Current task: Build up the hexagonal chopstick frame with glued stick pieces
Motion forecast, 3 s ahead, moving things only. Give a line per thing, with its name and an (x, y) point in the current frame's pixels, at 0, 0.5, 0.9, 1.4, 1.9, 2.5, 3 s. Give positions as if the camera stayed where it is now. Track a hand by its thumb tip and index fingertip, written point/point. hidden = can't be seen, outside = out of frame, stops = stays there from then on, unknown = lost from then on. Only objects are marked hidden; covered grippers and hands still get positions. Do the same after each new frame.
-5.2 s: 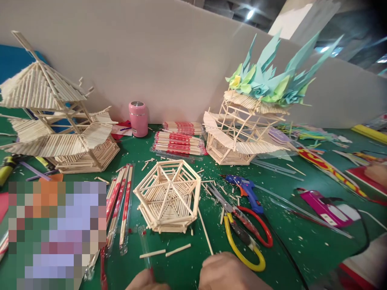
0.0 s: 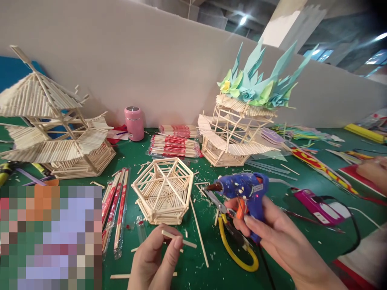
blue hot glue gun: (243, 192) (227, 200) (208, 212) (199, 211) stops
short cut chopstick piece: (179, 239) (176, 242) (172, 243) stops
left hand: (180, 236)/(182, 246) (177, 244)/(181, 251) (173, 245)/(179, 245) stops
right hand: (247, 211)/(236, 202) (227, 219)/(223, 217) (216, 231)/(205, 210) (211, 232)/(204, 207) (210, 229)/(204, 208) (211, 230)/(205, 213) (211, 228)/(205, 212)

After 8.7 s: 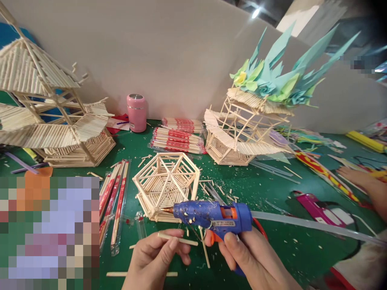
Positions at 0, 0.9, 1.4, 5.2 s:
blue hot glue gun: (227, 216) (210, 215) (211, 216) hidden
left hand: (181, 237)/(183, 237) (179, 235)/(183, 236) (181, 234)/(184, 247) unknown

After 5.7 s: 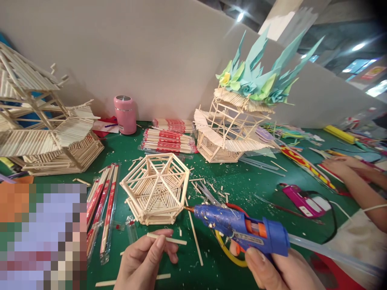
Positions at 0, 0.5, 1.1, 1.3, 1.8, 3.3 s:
blue hot glue gun: hidden (239, 213) (225, 186) (228, 189) stops
short cut chopstick piece: hidden (167, 240) (169, 231) (170, 223) (164, 214) (157, 211)

